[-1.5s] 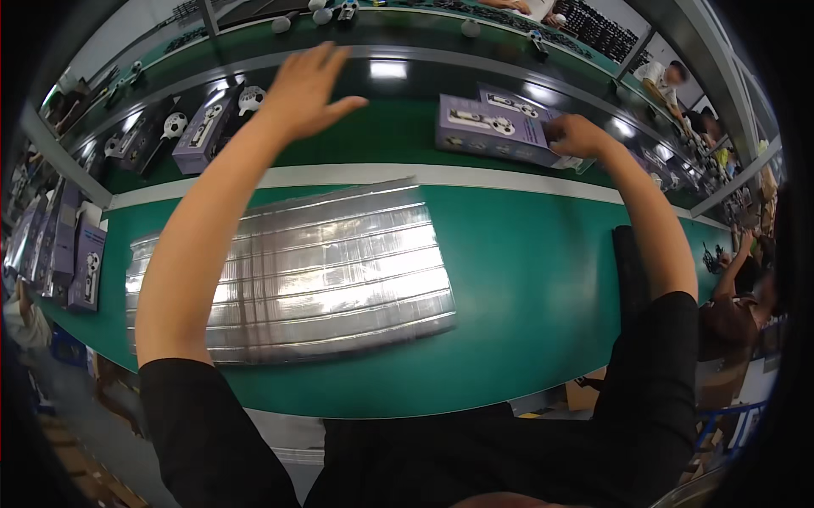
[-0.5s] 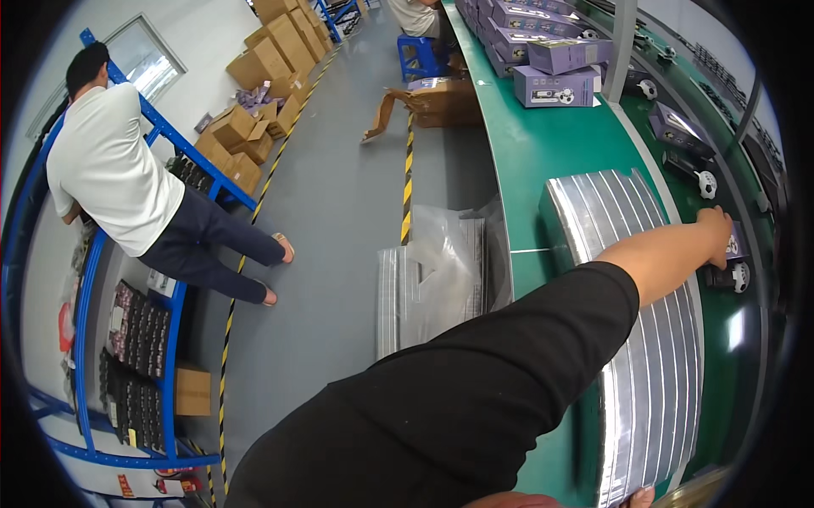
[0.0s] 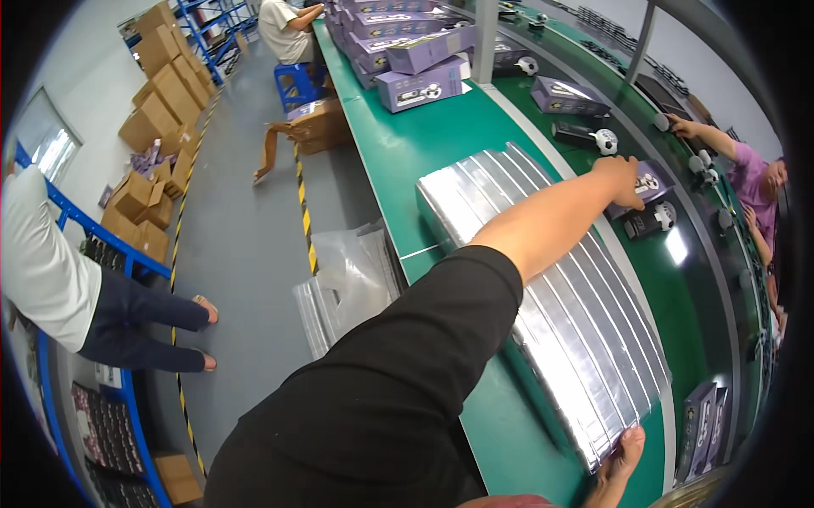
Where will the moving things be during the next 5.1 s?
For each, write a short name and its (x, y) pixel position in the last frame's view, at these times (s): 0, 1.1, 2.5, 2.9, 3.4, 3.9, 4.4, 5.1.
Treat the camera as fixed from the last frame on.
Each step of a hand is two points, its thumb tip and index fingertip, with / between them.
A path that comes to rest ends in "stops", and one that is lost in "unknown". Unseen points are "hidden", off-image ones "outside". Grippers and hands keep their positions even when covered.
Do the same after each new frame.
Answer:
purple microphone box: (640, 187) (640, 183) (710, 350) stops
purple microphone box: (568, 97) (568, 97) (623, 146) (614, 139) (608, 140) (625, 146) (621, 158) (627, 179)
soccer-ball microphone: (651, 220) (672, 268) (719, 397) stops
clear plastic tray: hidden (663, 268) (713, 386) (713, 386) (713, 386) (713, 386) hidden hidden
clear plastic tray: hidden hidden hidden hidden (628, 432) (643, 451) (665, 401) (640, 441)
left hand: (640, 212)/(627, 163) (634, 207)/(642, 152) (616, 155)/(616, 123) (595, 139)/(602, 114) (581, 125)/(593, 108) (605, 142)/(622, 135) (602, 162)/(607, 142) (611, 178)/(601, 145)
right hand: (629, 422)/(622, 429) (676, 291)/(677, 270) (621, 425)/(600, 439) (612, 411)/(600, 419) (643, 438)/(629, 446) (644, 466)/(658, 443) (683, 414)/(680, 391) (645, 468)/(662, 442)

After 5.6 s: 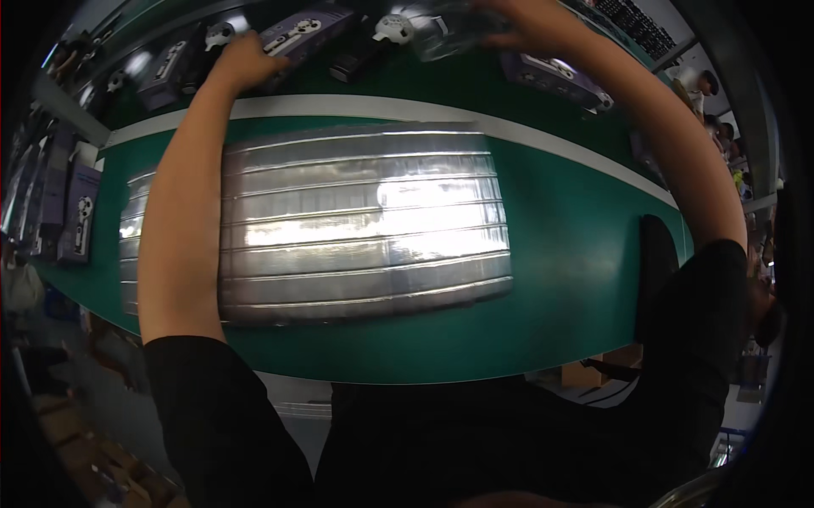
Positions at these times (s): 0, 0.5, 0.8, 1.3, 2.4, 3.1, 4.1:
purple microphone box: (300, 37) (290, 46) (341, 23) (448, 2) (473, 24) hidden hidden
purple microphone box: (169, 70) (169, 70) (169, 70) (169, 70) (228, 44) (257, 27) (263, 21)
soccer-ball microphone: (375, 44) (378, 45) (423, 7) (532, 41) hidden hidden hidden
soccer-ball microphone: (212, 46) (212, 46) (212, 46) (212, 46) (212, 46) (212, 46) (370, 38)
clear plastic tray: (455, 32) (377, 52) (418, 12) hidden hidden hidden hidden
clear plastic tray: hidden hidden hidden hidden hidden (572, 108) (376, 49)
left hand: (284, 61)/(255, 44) (289, 62)/(256, 44) (316, 56)/(288, 13) (296, 31)/(280, 8) (314, 44)/(284, 30) (297, 42)/(246, 24) (275, 52)/(224, 28)
right hand: (491, 41)/(478, 13) (421, 43)/(397, 23) (444, 33)/(430, 8) (501, 35)/(498, 12) (518, 190)/(513, 198) (590, 94)/(583, 100) (395, 35)/(370, 28)

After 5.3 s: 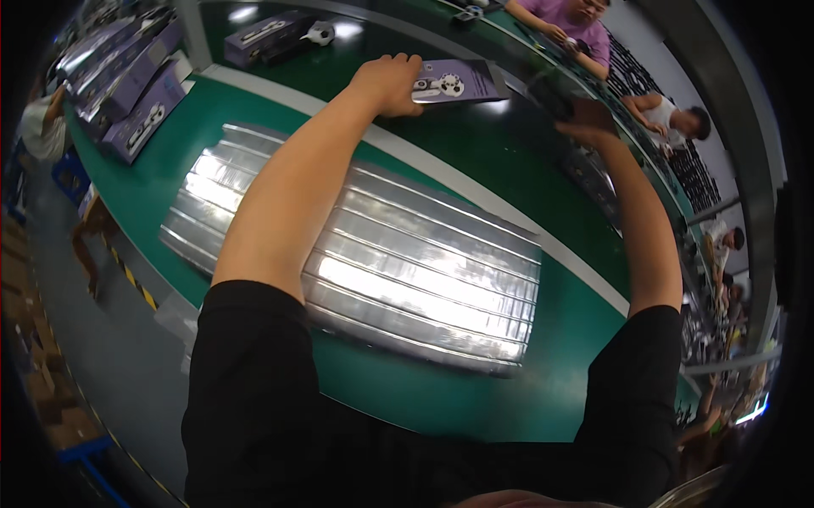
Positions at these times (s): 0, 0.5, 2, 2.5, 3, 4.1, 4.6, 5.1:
purple microphone box: (452, 83) (566, 169) (623, 255) stops
purple microphone box: (267, 38) (267, 38) (267, 38) (267, 38) (267, 38) (339, 24) (472, 74) (601, 166)
soccer-ball microphone: (557, 99) (628, 235) (654, 298) stops
soccer-ball microphone: (305, 38) (305, 38) (333, 59) (352, 62) (383, 62) (385, 79) (558, 74) (653, 213)
clear plastic tray: (555, 99) (620, 236) hidden hidden hidden hidden hidden hidden
clear plastic tray: hidden hidden hidden hidden (570, 268) (392, 89) (541, 74) (612, 200)
left hand: (419, 110)/(411, 66) (457, 99)/(458, 40) (418, 68)/(390, 48) (417, 71)/(389, 53) (403, 66)/(389, 53) (349, 53)/(308, 44) (424, 102)/(411, 57) (431, 74)/(417, 18)
right hand: (559, 134)/(565, 119) (602, 220)/(606, 200) (540, 290)/(531, 302) (554, 287)/(547, 296) (596, 258)/(587, 258) (412, 87)/(401, 74) (553, 106)/(560, 95) (597, 196)/(600, 182)

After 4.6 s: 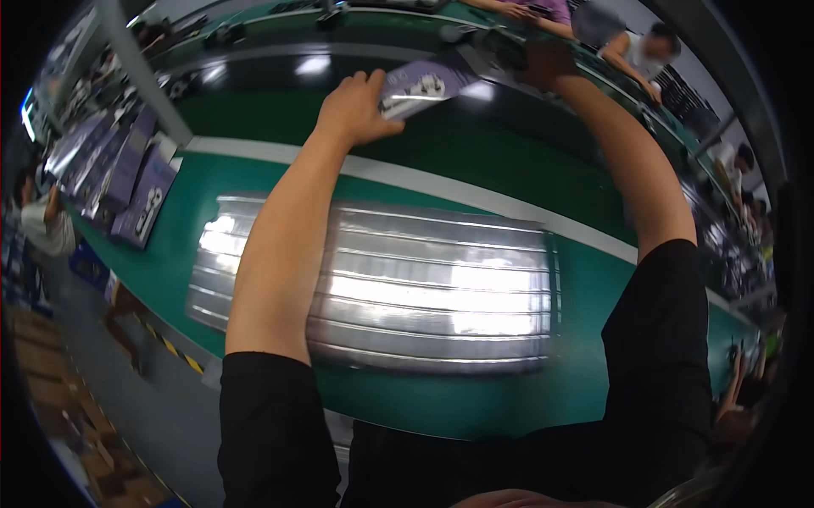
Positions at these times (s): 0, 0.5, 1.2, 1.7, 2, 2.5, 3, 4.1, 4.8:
stack of clear plastic trays: (375, 286) (375, 286) (375, 286) (375, 286) (375, 286) (375, 286) (375, 286) (375, 263) (370, 274)
purple microphone box: (420, 88) (570, 134) (706, 260) stops
soccer-ball microphone: (506, 57) (647, 169) (770, 288) (770, 288) (770, 288) (770, 288) (770, 288) hidden hidden
clear plastic tray: (499, 57) (606, 160) (623, 173) hidden hidden hidden hidden hidden hidden
left hand: (393, 122)/(368, 81) (390, 94)/(359, 43) (428, 89)/(427, 80) (667, 498)/(677, 432) unknown
right hand: (521, 84)/(525, 71) (592, 161)/(590, 145) (546, 206)/(554, 216) (548, 198)/(559, 212) (544, 198)/(556, 212) (559, 186)/(568, 202) (558, 206)/(566, 219) (529, 255)/(540, 257) (535, 283)/(534, 286)

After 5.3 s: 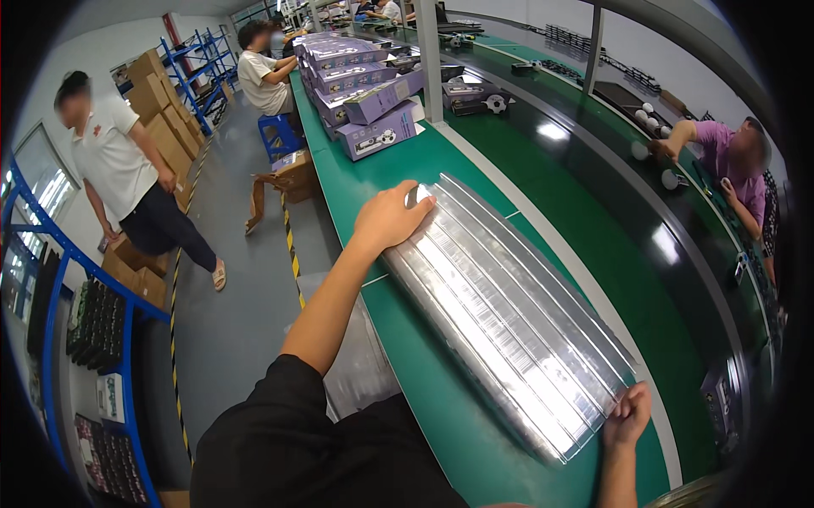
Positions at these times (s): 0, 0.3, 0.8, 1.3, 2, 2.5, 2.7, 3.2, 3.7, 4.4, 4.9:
stack of clear plastic trays: (509, 311) (507, 312) (508, 313) (504, 316) (545, 345) (557, 381) (567, 389) (596, 400) (545, 416) (527, 411) (544, 427)
left hand: (432, 201)/(411, 188) (431, 200)/(410, 187) (432, 200)/(411, 187) (427, 201)/(406, 187) (418, 240)/(395, 216) (370, 259)/(375, 274) (409, 261)/(399, 276) (416, 302)/(432, 277) (400, 321)/(394, 335) (427, 315)/(451, 301) (441, 271)/(455, 276)
right hand: (634, 394)/(629, 394) (634, 390)/(629, 382) (602, 415)/(598, 409) (606, 402)/(602, 409) (625, 399)/(614, 399) (656, 373)/(637, 380) (659, 365)/(649, 383) (614, 477)/(630, 457) (596, 497)/(614, 475) (650, 454)/(640, 438) (642, 468)/(635, 459)

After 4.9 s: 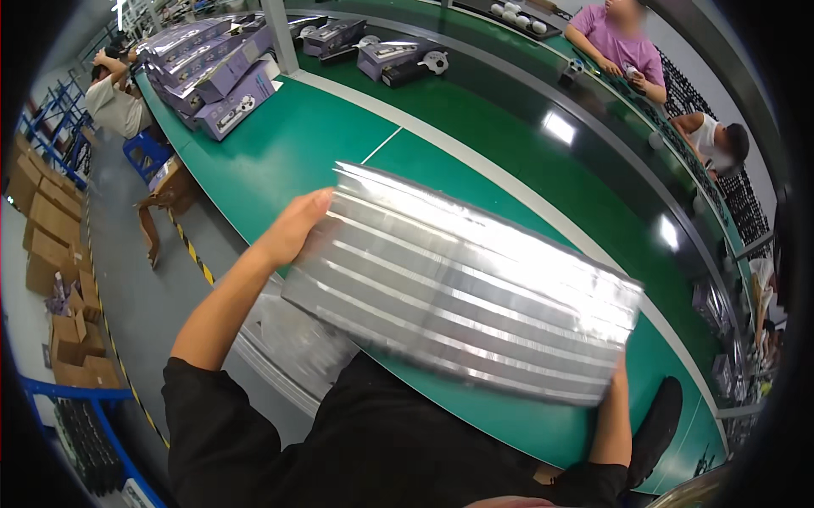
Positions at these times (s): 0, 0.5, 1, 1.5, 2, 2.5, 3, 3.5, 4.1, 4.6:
stack of clear plastic trays: (464, 282) (467, 285) (486, 286) (488, 292) (510, 299) (527, 306) (513, 296) (477, 285) (467, 278) (457, 265)
left hand: (312, 189)/(329, 190) (311, 184)/(329, 176) (419, 322)/(415, 216) (523, 356)/(555, 272) (575, 261)/(579, 188) (575, 273)/(585, 226) (558, 261)/(562, 226) unknown
right hand: (611, 312)/(599, 306) (632, 310)/(626, 303) (594, 325)/(623, 271) (590, 322)/(622, 270) (565, 297)/(596, 245) (580, 285)/(605, 246) (569, 268)/(578, 245) (558, 246)/(563, 236) (533, 233)/(545, 236) (537, 235)/(543, 229)

